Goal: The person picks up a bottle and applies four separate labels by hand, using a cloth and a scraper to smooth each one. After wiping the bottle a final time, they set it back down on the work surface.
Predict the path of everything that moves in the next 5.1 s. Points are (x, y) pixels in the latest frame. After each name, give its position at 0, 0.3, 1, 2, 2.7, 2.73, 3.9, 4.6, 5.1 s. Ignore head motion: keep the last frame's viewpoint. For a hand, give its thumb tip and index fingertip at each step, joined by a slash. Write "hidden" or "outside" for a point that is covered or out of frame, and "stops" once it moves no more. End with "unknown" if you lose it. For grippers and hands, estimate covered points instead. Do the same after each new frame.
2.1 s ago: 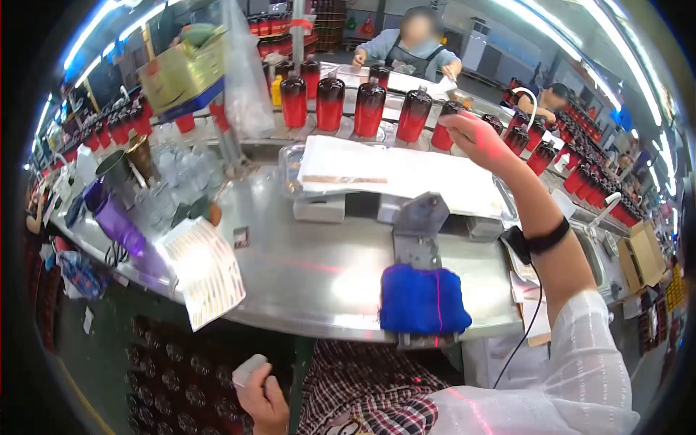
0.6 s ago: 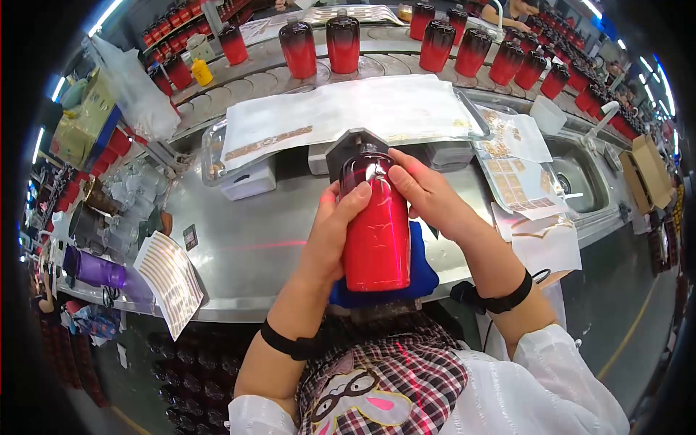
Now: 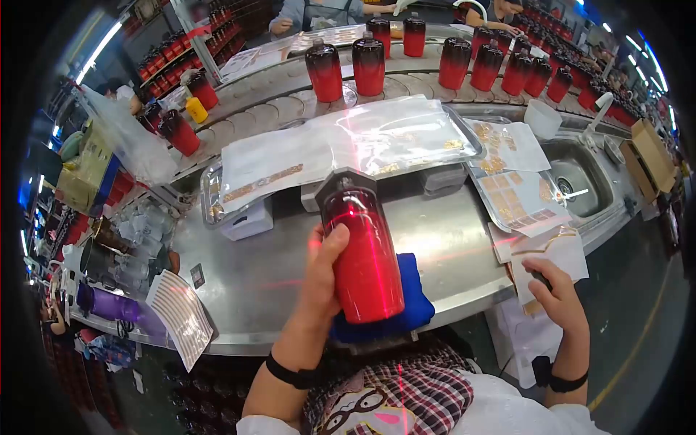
red and black bottle: (362, 252) (369, 254) (359, 254) (348, 265) (363, 250) stops
dark green scraper: (541, 281) (526, 309) hidden hidden hidden hidden hidden hidden hidden
left hand: (342, 228)/(344, 220) (345, 226)/(354, 220) (315, 237)/(331, 222) (304, 253)/(315, 238) (320, 237)/(334, 223) (320, 236)/(334, 223) (354, 248)/(327, 218) stops
right hand: (530, 286)/(528, 264) (512, 314)/(510, 294) (530, 150)/(514, 140) (510, 127)/(511, 122) (496, 120)/(500, 119) (494, 116)/(498, 114) (361, 211)/(367, 201) stops

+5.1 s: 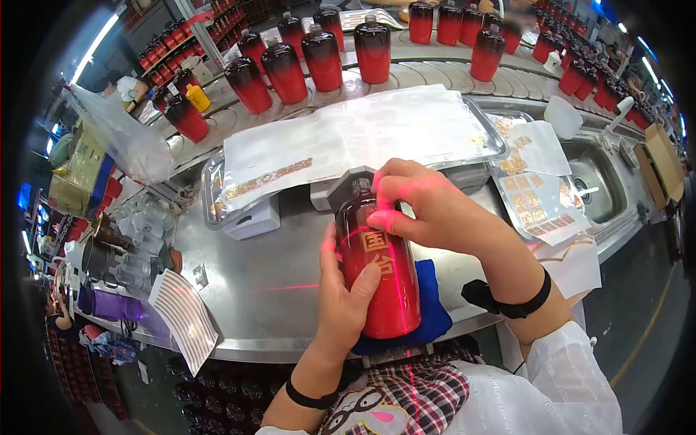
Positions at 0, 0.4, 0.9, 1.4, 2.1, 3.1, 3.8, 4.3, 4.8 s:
dark green scraper: hidden (408, 185) hidden hidden (385, 183) (382, 270) (416, 239) (403, 235) (424, 251)
small whitish cloth: hidden hidden hidden hidden hidden (340, 204) (363, 224) (351, 235) (377, 254)
left hand: (374, 264)/(340, 224) (373, 264)/(342, 224) (356, 215)/(347, 195) (356, 211)/(352, 197) (364, 211)/(353, 193) (344, 236)/(323, 185) (395, 255)/(396, 211) (357, 259)/(345, 220) (386, 295)/(376, 250)
right hand: (376, 222)/(388, 207) (393, 192)/(395, 176) (391, 253)/(381, 215) (390, 250)/(385, 214) (376, 180)/(366, 165) (406, 292)/(394, 285) (415, 220)/(407, 218) (396, 221)/(399, 209) (421, 237)/(415, 229)

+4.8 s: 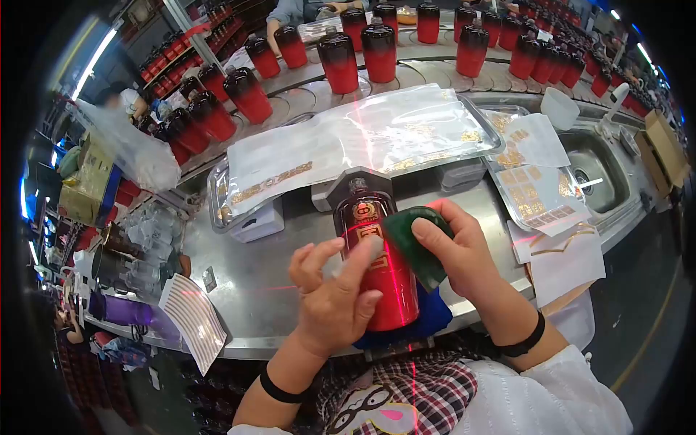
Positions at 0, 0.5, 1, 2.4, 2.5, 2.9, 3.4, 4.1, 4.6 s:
dark green scraper: (418, 244) (419, 244) (382, 195) (468, 239) (487, 212) hidden hidden hidden hidden
small whitish cloth: (371, 247) (369, 256) (350, 269) (359, 269) (365, 287) (218, 195) hidden hidden hidden
left hand: (380, 286)/(369, 243) (386, 297)/(375, 251) (371, 300)/(347, 258) (384, 303)/(381, 260) (390, 323)/(389, 282) (246, 201)/(242, 195) (229, 197)/(229, 207) (227, 195)/(226, 195) (224, 193)/(221, 197)
right hand: (413, 230)/(409, 223) (416, 232)/(417, 224) (383, 200)/(388, 187) (471, 226)/(466, 203) (488, 214)/(476, 190) (487, 185)/(465, 175) (477, 191)/(456, 183) (482, 191)/(464, 183) (481, 191)/(467, 182)

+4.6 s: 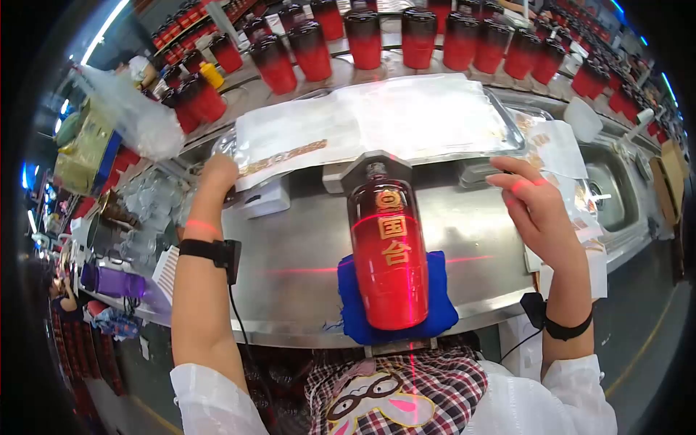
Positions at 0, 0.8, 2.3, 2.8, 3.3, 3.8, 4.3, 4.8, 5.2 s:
dark green scraper: hidden hidden hidden hidden hidden (536, 174) (580, 212) (601, 237) (636, 346)
small whitish cloth: hidden hidden hidden hidden (289, 276) (319, 288) hidden hidden hidden
long white paper sheet: (370, 122) (367, 123) (423, 106) (460, 110) (459, 109) (496, 89) (544, 117) (579, 155) (653, 290)
left hand: (229, 165)/(225, 169) (244, 131)/(248, 131) (427, 101)/(427, 100) (346, 122)/(356, 113) (288, 293)/(297, 283) (320, 297)/(326, 292) (322, 297)/(329, 296) (327, 305)/(335, 302) (332, 293)/(339, 288)
right hand: (508, 194)/(495, 183) (501, 197)/(489, 187) (483, 173)/(503, 124) (508, 124)/(531, 100) (481, 157)/(478, 153) (547, 135)/(540, 122) (602, 177)/(596, 158) (626, 208)/(621, 189) (654, 339)/(657, 322)

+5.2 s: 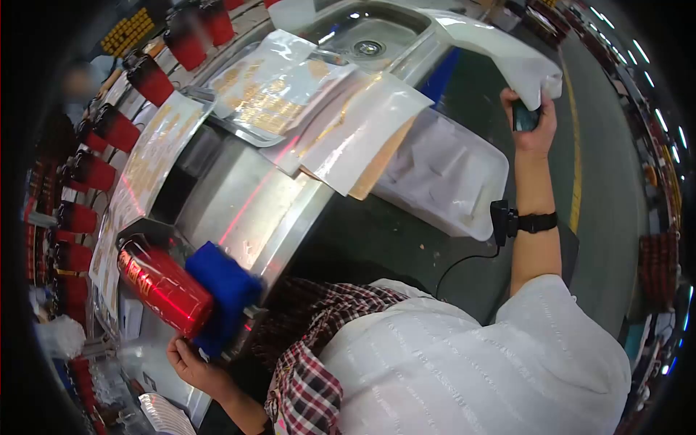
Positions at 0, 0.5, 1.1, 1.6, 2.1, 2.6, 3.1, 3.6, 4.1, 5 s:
dark green scraper: (525, 115) (472, 147) hidden hidden hidden hidden hidden hidden hidden hidden
small gold text label: hidden hidden hidden hidden hidden hidden (160, 337) (181, 321) stops
left hand: (176, 340)/(181, 332) (178, 342)/(165, 326) (206, 323)/(149, 320) (206, 326)/(155, 316) (213, 321)/(157, 314) (209, 322)/(159, 314) (197, 344)/(156, 318) (172, 325)/(153, 307) (170, 331)/(151, 306) (168, 332)/(151, 306)
right hand: (542, 91)/(528, 74) (477, 128)/(470, 120) (154, 168)/(136, 180) (187, 107)/(178, 116) (176, 103)/(174, 104) (180, 75)/(183, 68) (162, 322)/(162, 313) (191, 308)/(192, 297) (189, 309)/(195, 287) (188, 314)/(196, 286)

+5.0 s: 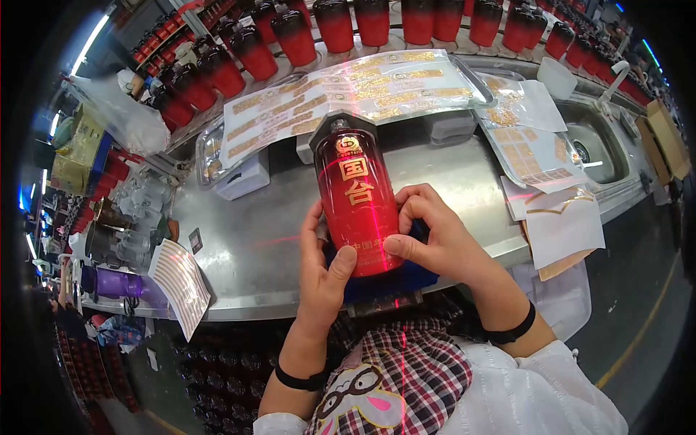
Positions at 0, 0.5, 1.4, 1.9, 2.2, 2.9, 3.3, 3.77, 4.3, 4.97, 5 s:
red and black bottle: (359, 201) (358, 200) (361, 202) (360, 202) (360, 202) (351, 202) (351, 202) (360, 200) (357, 200) (338, 216) (338, 216)
dark green scraper: hidden hidden (452, 200) (435, 230) (409, 275) (356, 271) (418, 241) hidden hidden hidden hidden
small whitish cloth: hidden hidden hidden hidden (314, 230) (329, 268) (365, 262) (321, 239) (321, 243) hidden hidden
long gold strip label: (394, 59) (394, 59) (394, 59) (394, 59) (394, 59) (394, 59) (394, 59) (394, 59) (387, 52) (316, 243) (318, 257)
left hand: (353, 247)/(324, 201) (344, 245)/(323, 202) (351, 240)/(323, 201) (350, 240)/(323, 200) (341, 250)/(311, 210) (347, 286)/(328, 253) (376, 279)/(374, 247) (360, 274)/(318, 236) (360, 277)/(324, 235) (301, 247)/(308, 234) (312, 259)/(313, 253)
right hand: (385, 249)/(408, 232) (388, 247)/(409, 231) (432, 204)/(441, 186) (434, 223)/(438, 211) (402, 277)/(402, 259) (383, 285)/(370, 278) (413, 237)/(415, 221) (471, 75)/(470, 67) (420, 42)/(421, 38) (407, 179)/(426, 164) (422, 196)/(443, 183)

